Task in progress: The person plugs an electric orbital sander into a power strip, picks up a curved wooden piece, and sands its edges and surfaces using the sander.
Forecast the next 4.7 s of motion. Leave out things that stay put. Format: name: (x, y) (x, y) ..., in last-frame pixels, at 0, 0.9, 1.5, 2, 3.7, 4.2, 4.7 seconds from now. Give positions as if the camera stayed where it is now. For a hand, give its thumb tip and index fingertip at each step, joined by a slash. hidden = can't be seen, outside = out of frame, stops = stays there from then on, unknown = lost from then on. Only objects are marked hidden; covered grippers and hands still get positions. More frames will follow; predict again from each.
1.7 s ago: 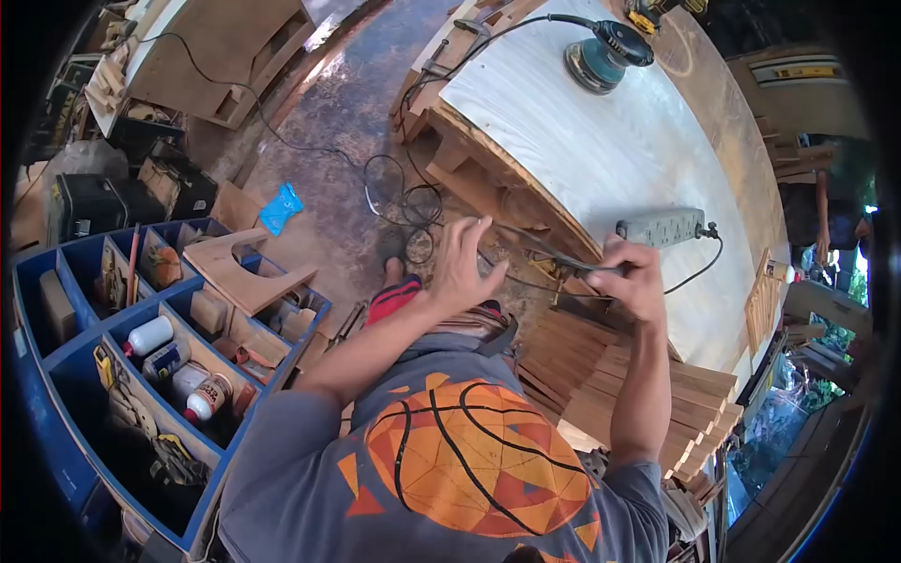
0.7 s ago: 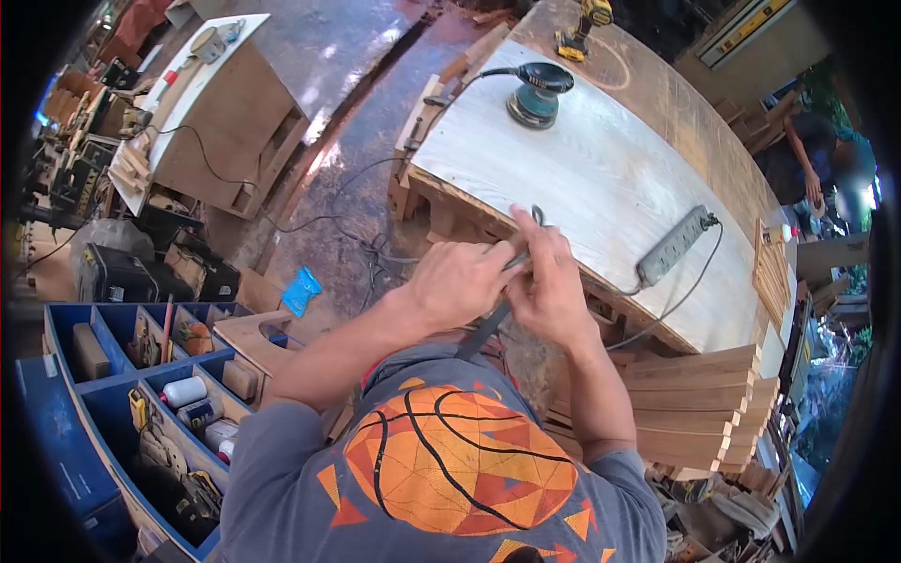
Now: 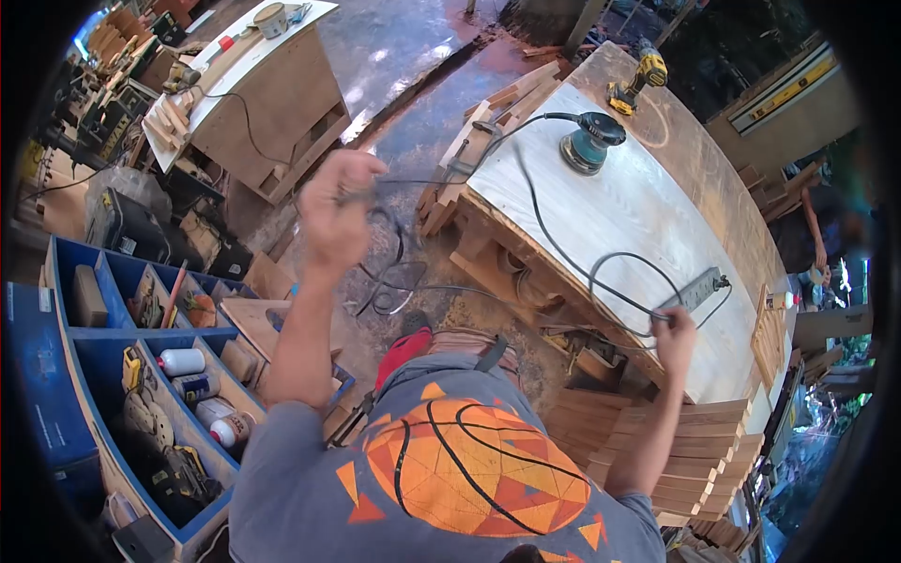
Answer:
black power cord with plug: (563, 253) (567, 282) (540, 200) (716, 341) hidden (773, 430) (761, 361)
left hand: (367, 161)/(380, 173) (550, 320)/(551, 305) (586, 332)/(596, 319) (648, 368)/(675, 347) unknown
right hand: (660, 315)/(659, 314) (551, 329)/(573, 277) (639, 310)/(569, 286) (794, 315)/(792, 311) unknown

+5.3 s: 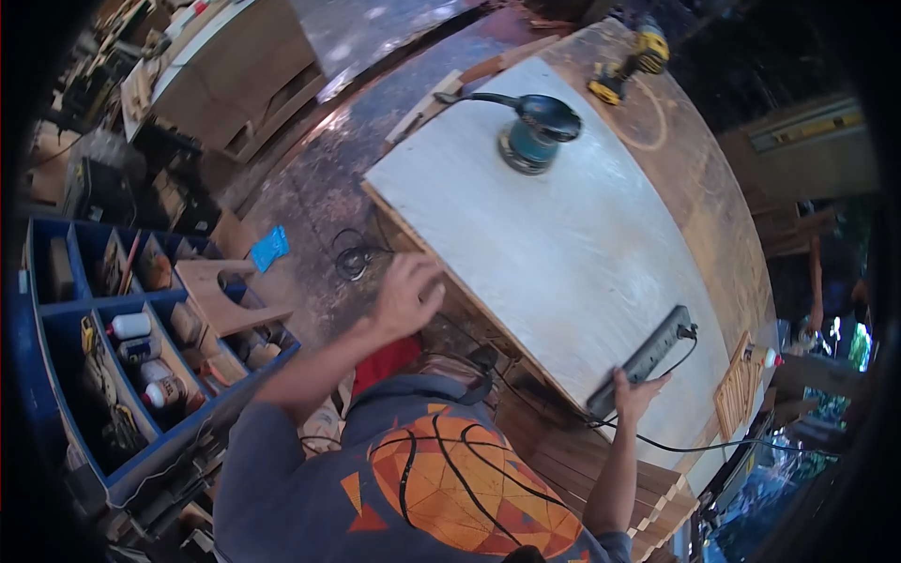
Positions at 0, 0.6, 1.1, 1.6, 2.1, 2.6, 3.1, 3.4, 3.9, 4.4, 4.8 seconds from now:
grey power strip: (642, 362) (683, 419) stops
metal C-clamp: (424, 112) (424, 112) (424, 112) (439, 109) (443, 116) (421, 107) (466, 39) (496, 37) (497, 6) (518, 22) (531, 42)
left hand: (442, 292)/(446, 272) (340, 301)/(334, 284) (329, 160)/(324, 154) (440, 143)/(431, 132) (437, 151)/(434, 133) (421, 128)/(417, 122) (461, 53)/(462, 57) (493, 40)/(493, 50) (498, 12)/(499, 22) (516, 21)/(513, 27) (523, 47)/(520, 50)
right hand: (627, 369)/(673, 372) (663, 419)/(686, 426) (593, 289)/(630, 291) (535, 110)/(576, 112) (535, 115)/(575, 114) (535, 114)/(572, 113) (531, 119)/(573, 119) (526, 109)/(566, 104) stops

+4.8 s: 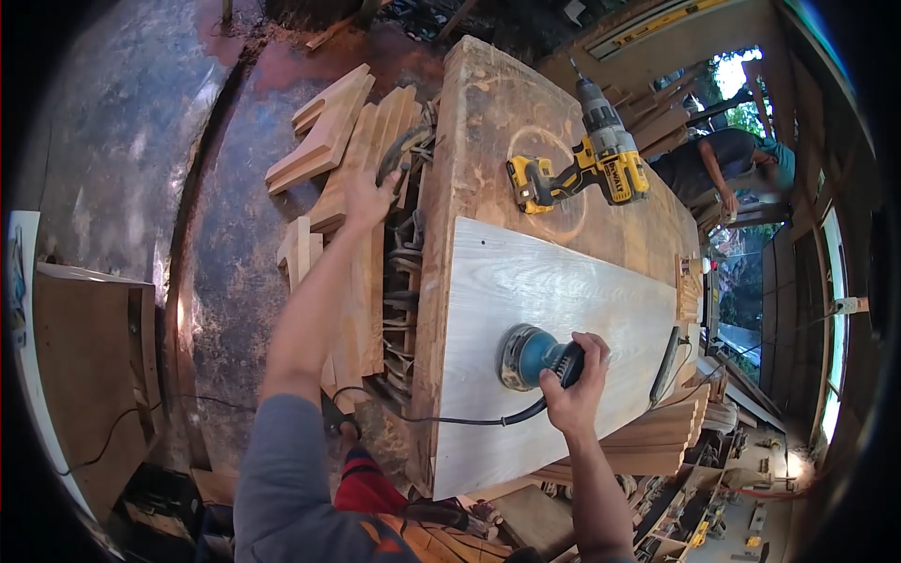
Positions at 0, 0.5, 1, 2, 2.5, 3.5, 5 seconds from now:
metal C-clamp: (400, 155) (412, 165) (414, 165) (410, 200) (417, 231) hidden hidden
U-shaped wooden piece: (297, 251) (297, 251) (297, 251) (297, 251) (297, 251) (302, 285) (289, 373)
left hand: (399, 175)/(388, 173) (412, 182)/(403, 185) (415, 172)/(407, 175) (406, 217)/(404, 205) (408, 235)/(409, 227) (313, 323)/(294, 315) (282, 398)/(291, 387)

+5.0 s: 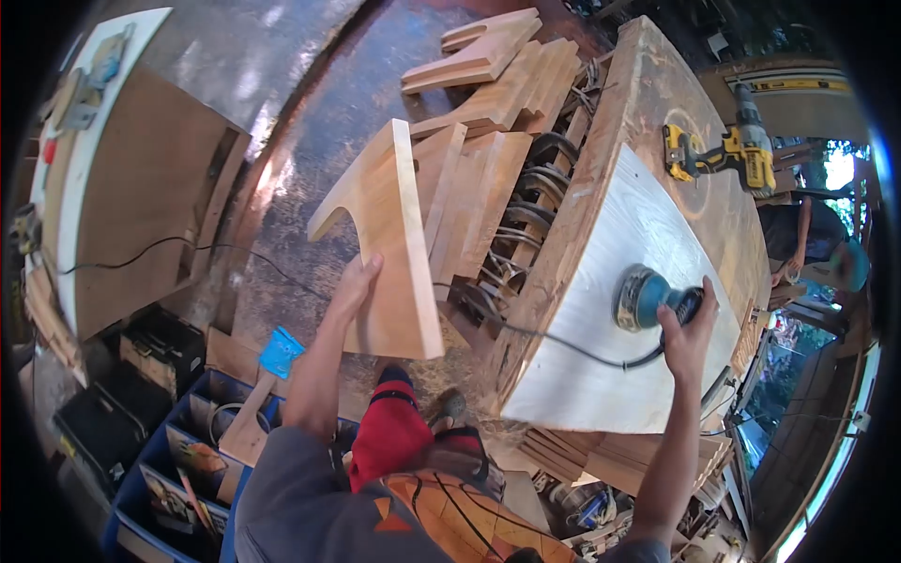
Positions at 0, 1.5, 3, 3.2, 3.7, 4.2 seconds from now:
teal orbital sander: (653, 300) (662, 302) (662, 302) (662, 302) (688, 360) hidden
U-shaped wooden piece: (387, 239) outside (728, 500) (682, 431) (728, 474) (731, 545)
left hand: (379, 253)/(385, 251) outside (670, 547)/(709, 485) (669, 366)/(679, 301) (668, 376)/(653, 366) outside
right hand: (666, 311)/(705, 281) outside/(604, 559) (731, 460)/(741, 432) (761, 478)/(770, 457) (764, 468)/(771, 459) (736, 514)/(760, 493)

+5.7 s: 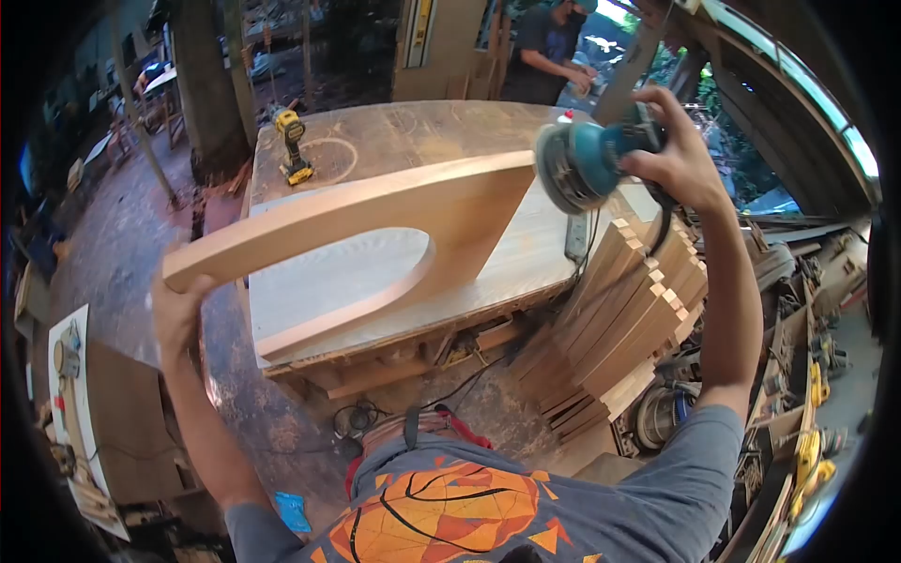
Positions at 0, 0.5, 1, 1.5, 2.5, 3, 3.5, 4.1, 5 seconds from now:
teal orbital sander: (594, 159) (468, 128) (238, 174) (157, 207) (169, 204) (422, 128) (556, 132) (487, 136) (549, 134)
U-shaped wooden piece: (415, 208) (360, 194) (354, 198) (321, 201) (322, 199) (367, 193) (397, 189) (375, 190) (395, 190)
left hand: (204, 277)/(186, 249) (244, 237)/(235, 210) (246, 236)/(238, 212) (242, 236)/(219, 195) (246, 237)/(232, 212) (247, 243)/(236, 221) (240, 246)/(232, 221) (244, 242)/(237, 221) (242, 250)/(232, 226)
right hand: (630, 165)/(627, 101) (465, 106)/(456, 67) (240, 149)/(234, 96) (170, 184)/(164, 126) (176, 178)/(178, 116) (406, 101)/(414, 53) (542, 107)/(557, 73) (472, 110)/(480, 67) (535, 111)/(546, 75)

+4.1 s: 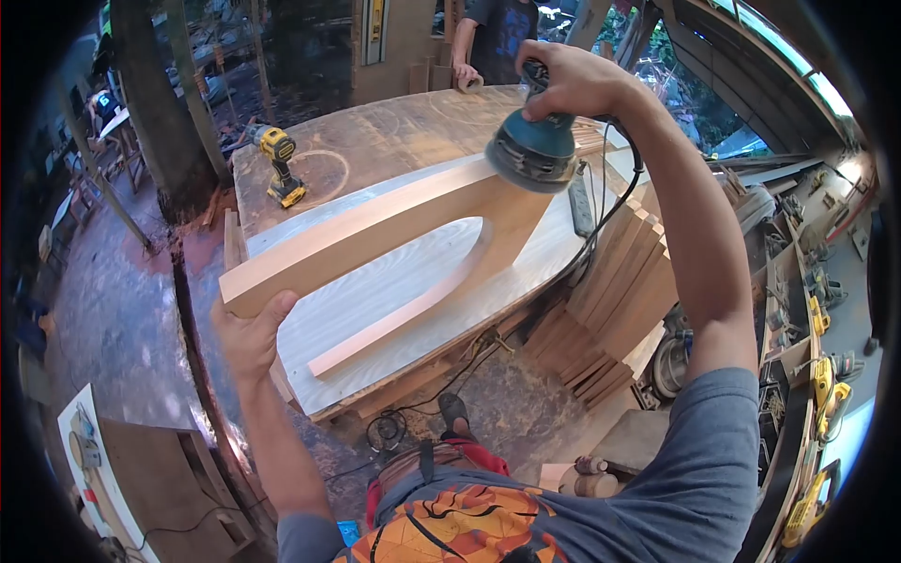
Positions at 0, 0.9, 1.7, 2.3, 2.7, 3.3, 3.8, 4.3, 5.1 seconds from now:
teal orbital sander: (535, 138) (578, 126) (376, 187) (448, 153) (581, 126) (254, 281) (445, 168) (627, 136) (630, 201)
U-shaped wooden piece: (436, 208) (453, 204) (461, 221) (451, 224) (458, 210) (408, 252) (386, 257) (484, 239) (490, 258)
left hand: (290, 295)/(270, 270) (290, 305)/(264, 277) (303, 313)/(276, 287) (302, 318)/(268, 291) (299, 318)/(267, 289) (304, 319)/(271, 289) (309, 322)/(270, 286) (357, 352)/(308, 309) (440, 365)/(432, 329)
right hand: (530, 115)/(524, 67) (571, 107)/(570, 69) (366, 162)/(334, 99) (436, 134)/(414, 70) (577, 110)/(573, 74) (245, 254)/(196, 175) (452, 135)/(428, 76) (630, 120)/(617, 92) (646, 201)/(638, 165)

